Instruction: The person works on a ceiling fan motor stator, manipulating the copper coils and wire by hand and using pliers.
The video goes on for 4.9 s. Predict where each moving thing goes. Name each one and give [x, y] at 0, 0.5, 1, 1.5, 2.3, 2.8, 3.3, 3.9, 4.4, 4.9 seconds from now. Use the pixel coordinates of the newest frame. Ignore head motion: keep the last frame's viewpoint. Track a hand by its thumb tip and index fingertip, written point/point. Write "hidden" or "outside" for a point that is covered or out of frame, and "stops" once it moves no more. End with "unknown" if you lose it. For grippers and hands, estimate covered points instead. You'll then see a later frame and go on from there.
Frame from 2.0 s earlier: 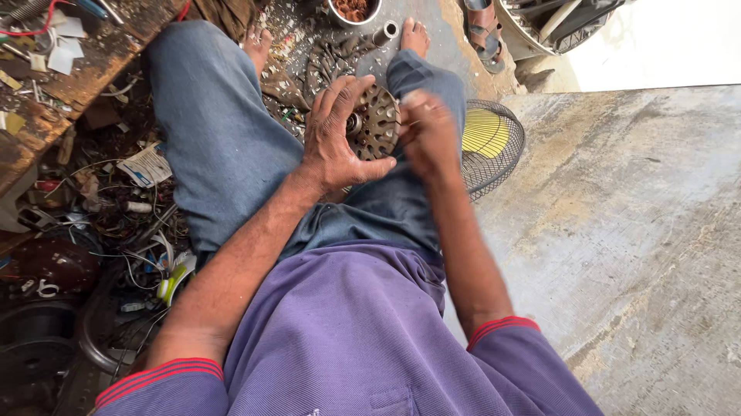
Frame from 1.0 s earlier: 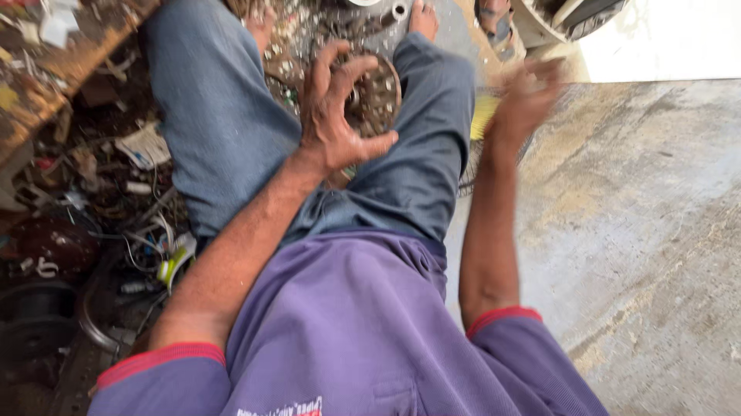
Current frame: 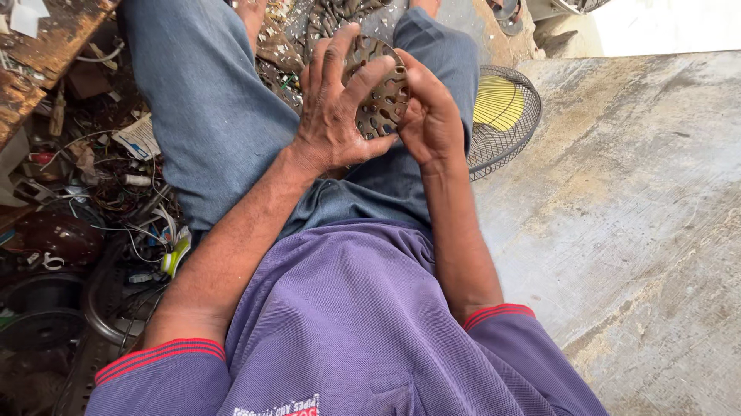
bare slotted metal stator core: [366, 88] [361, 83] [362, 80] [354, 79] [360, 88] [348, 82] [376, 105] [362, 91] stops
left hand: [391, 138]/[392, 68] [389, 131]/[370, 49] [393, 124]/[377, 46] [388, 122]/[391, 71] [383, 132]/[377, 57] [381, 117]/[353, 39] [379, 166]/[398, 68] [388, 141]/[389, 73] [386, 143]/[399, 83] [380, 133]/[381, 62]
right hand: [413, 76]/[396, 50] [522, 17]/outside [394, 97]/[393, 67] [401, 79]/[388, 54] [402, 63]/[392, 52] [491, 24]/[503, 1] [419, 91]/[403, 90] [413, 90]/[398, 75] [411, 89]/[396, 65] [406, 87]/[389, 76]

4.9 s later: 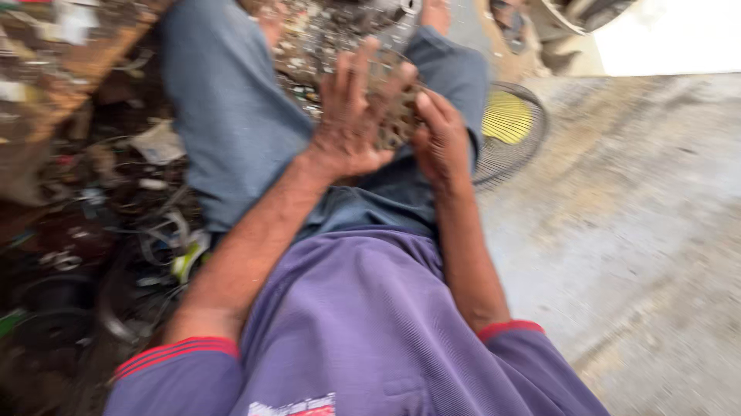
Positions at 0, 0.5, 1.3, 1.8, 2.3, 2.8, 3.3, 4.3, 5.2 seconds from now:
bare slotted metal stator core: [380, 102] [387, 121] [435, 83] [458, 78] [463, 84] [457, 86] [443, 86] stops
blue-handled pliers: hidden outside outside outside outside outside [392, 92] [398, 83] [376, 83]
left hand: [395, 140]/[404, 71] [382, 163]/[429, 123] unknown
right hand: [424, 97]/[407, 86] [416, 84]/[387, 83] [446, 60]/[413, 35] [462, 57]/[431, 31] [474, 64]/[439, 25] [467, 63]/[432, 30] [451, 60]/[416, 27] [440, 67]/[403, 45] [447, 65]/[407, 37]

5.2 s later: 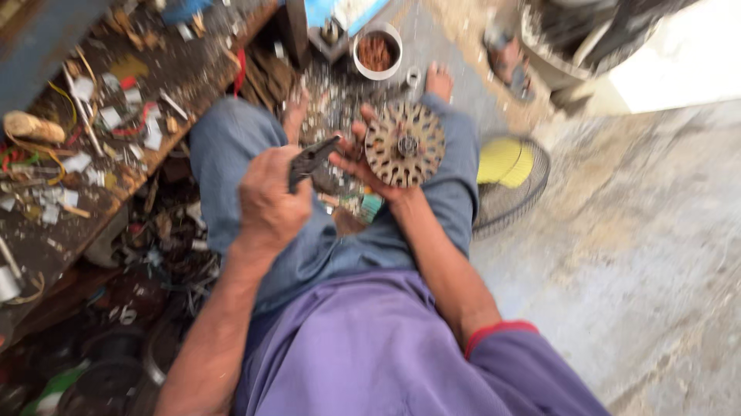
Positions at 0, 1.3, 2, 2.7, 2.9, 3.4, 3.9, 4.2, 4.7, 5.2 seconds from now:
bare slotted metal stator core: [404, 144] [394, 149] [393, 152] [392, 153] [385, 161] [330, 149] [334, 155] [335, 153] [333, 158] [345, 155]
blue-handled pliers: [308, 162] [171, 114] [124, 78] [114, 84] stops
left hand: [305, 171]/[298, 151] [197, 131]/[161, 115] [150, 100]/[102, 86] [356, 184]/[351, 150] [365, 204]/[366, 167] [357, 176]/[321, 110] [342, 139]/[320, 118] [357, 159]/[359, 146] [353, 155]/[350, 152] [327, 132]/[325, 127]
right hand: [408, 128]/[367, 110] [383, 126]/[348, 117] [386, 128]/[349, 120] [395, 136]/[351, 130] [390, 142]/[355, 138] [373, 150]/[332, 182] [364, 168]/[360, 150] [361, 166]/[358, 150] [357, 172]/[354, 157] [379, 156]/[368, 146]

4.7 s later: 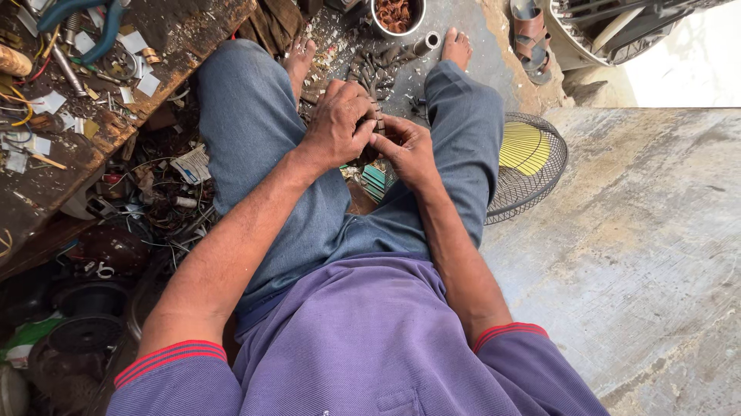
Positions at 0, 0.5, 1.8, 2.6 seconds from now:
bare slotted metal stator core: [347, 120] [360, 118] [374, 119] [361, 141]
left hand: [370, 119]/[367, 115] [342, 90]/[340, 85] [349, 94]/[348, 91] [362, 134]/[360, 114]
right hand: [372, 137]/[369, 120] [397, 122]/[386, 110] [401, 118]/[395, 105] [430, 101]/[372, 113]

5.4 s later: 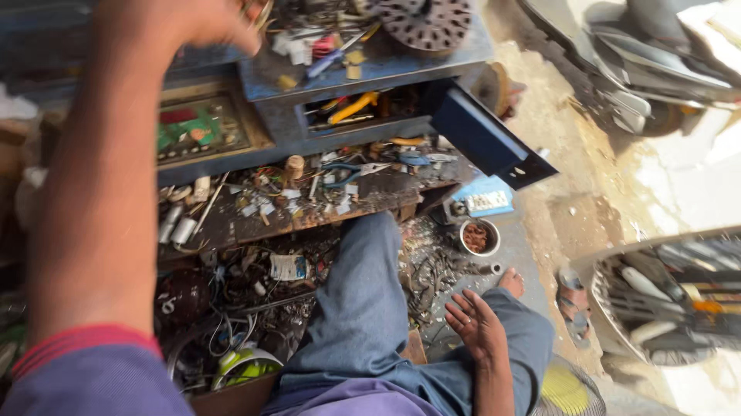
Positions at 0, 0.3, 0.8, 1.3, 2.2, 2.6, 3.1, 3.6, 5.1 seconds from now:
stator with copper coils: [255, 14] [368, 193] [471, 333] [472, 329] [456, 322] [449, 319] [457, 288] [453, 272] [454, 288]
snips with red and yellow handles: [361, 103] [361, 103] [361, 103] hidden hidden [427, 169] [524, 370] [495, 378] [489, 382]
left hand: [256, 56]/[215, 10] [355, 259]/[381, 128] [471, 334]/[471, 275] [449, 297]/[477, 309] [472, 327]/[473, 302] [446, 289]/[447, 283] [441, 274]/[454, 274] [436, 261]/[444, 250] [442, 270]/[455, 268]
right hand: [475, 295]/[463, 290] [497, 303]/[460, 285] [514, 343]/[487, 315] [490, 329]/[497, 325] [379, 115]/[392, 115] [422, 216]/[422, 221] outside outside outside

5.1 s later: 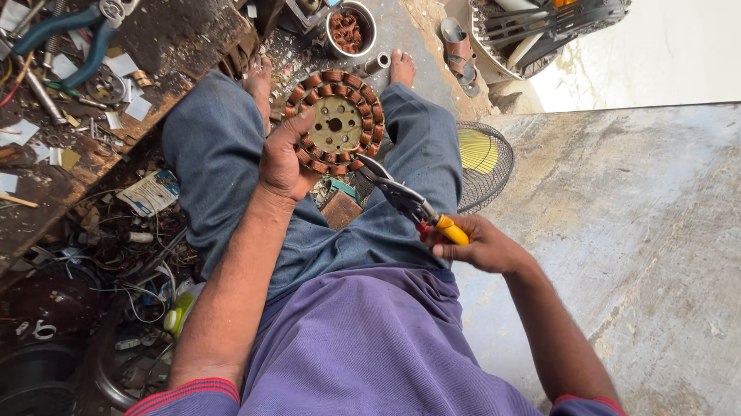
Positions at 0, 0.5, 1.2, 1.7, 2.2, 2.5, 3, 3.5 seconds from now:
snips with red and yellow handles: [413, 207] [402, 200] [404, 197] [419, 197] [440, 191] [433, 194] [419, 197] [403, 203]
left hand: [305, 110]/[322, 96] [313, 104]/[340, 97] [312, 108]/[339, 99] [292, 101]/[328, 93] [299, 102]/[328, 93] [301, 102]/[332, 95] [318, 112]/[336, 105] [323, 106]/[328, 103]
right hand: [432, 254]/[428, 238] [404, 230]/[413, 218] [408, 212]/[418, 209] [438, 243]/[432, 229] [459, 239]/[449, 225] [458, 241]/[448, 228] [440, 237]/[430, 219] [406, 230]/[417, 222]

